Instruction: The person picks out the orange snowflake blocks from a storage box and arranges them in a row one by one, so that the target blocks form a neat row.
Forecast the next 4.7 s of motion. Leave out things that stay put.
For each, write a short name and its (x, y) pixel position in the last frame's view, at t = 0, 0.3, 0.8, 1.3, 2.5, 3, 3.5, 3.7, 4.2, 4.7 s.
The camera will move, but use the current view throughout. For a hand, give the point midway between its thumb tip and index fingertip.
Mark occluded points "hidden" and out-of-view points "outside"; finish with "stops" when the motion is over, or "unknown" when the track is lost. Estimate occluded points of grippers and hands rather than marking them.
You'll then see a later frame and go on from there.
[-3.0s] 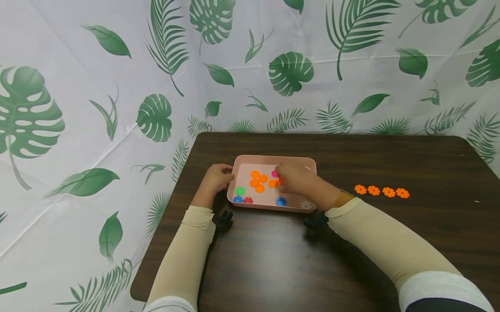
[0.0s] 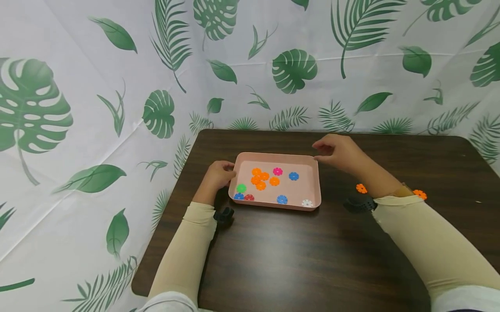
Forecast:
orange snowflake block: (275, 181) (275, 181) (275, 181) (273, 182) (329, 160) (367, 192) (363, 197) stops
right hand: (317, 154) (289, 165) (276, 179) (277, 182) (332, 163) (370, 195) (367, 201) (366, 201) (362, 178) (302, 165)

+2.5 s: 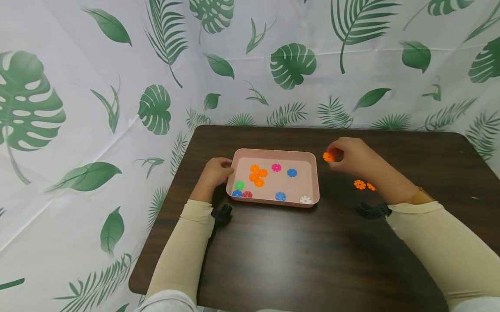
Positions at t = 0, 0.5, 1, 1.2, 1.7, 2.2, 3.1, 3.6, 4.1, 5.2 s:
orange snowflake block: (328, 157) (366, 189) (362, 194) stops
orange snowflake block: (254, 177) (254, 177) (254, 177) (254, 177) (254, 177) (254, 177) (255, 178) (254, 178) (255, 177) (321, 156)
right hand: (331, 160) (368, 192) (365, 198) (365, 198) (361, 175) (301, 162) (258, 176) (258, 178) (259, 178) (324, 158)

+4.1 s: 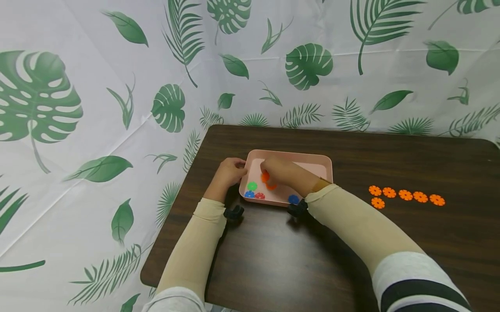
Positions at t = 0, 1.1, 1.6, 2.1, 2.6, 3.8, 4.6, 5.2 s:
orange snowflake block: (266, 178) (335, 159) (398, 194) (396, 203) (395, 204) hidden (394, 206) (394, 206)
right hand: (270, 179) (338, 162) (400, 196) (399, 207) (399, 205) (302, 164) (278, 174) (278, 176)

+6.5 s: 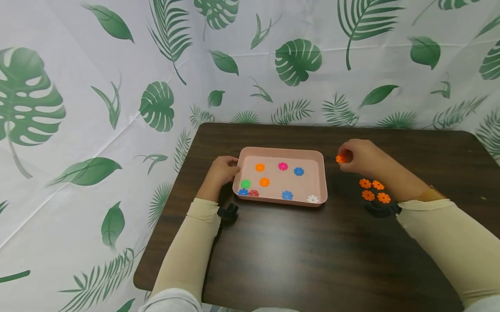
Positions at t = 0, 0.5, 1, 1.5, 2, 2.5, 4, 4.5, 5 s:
orange snowflake block: (341, 159) (403, 187) (401, 197) stops
orange snowflake block: (264, 182) (264, 182) (264, 182) (264, 182) (264, 182) (264, 182) (264, 182) (263, 180) (292, 161)
right hand: (342, 162) (404, 189) (404, 199) (403, 199) (401, 186) (346, 162) (267, 185) (267, 183) (292, 166)

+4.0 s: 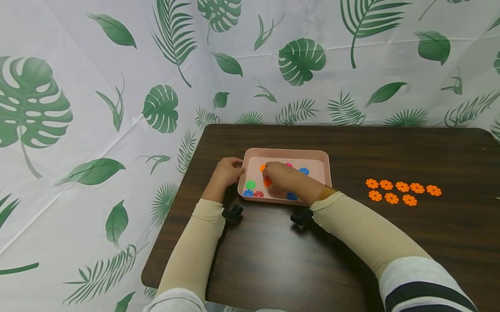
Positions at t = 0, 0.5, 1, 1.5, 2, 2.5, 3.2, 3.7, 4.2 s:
orange snowflake block: (268, 182) (267, 180) (296, 161) (363, 158) (427, 190) (428, 200) stops
right hand: (271, 185) (272, 183) (296, 166) (362, 161) (426, 192) (431, 202) (431, 199) (410, 178) (345, 159)

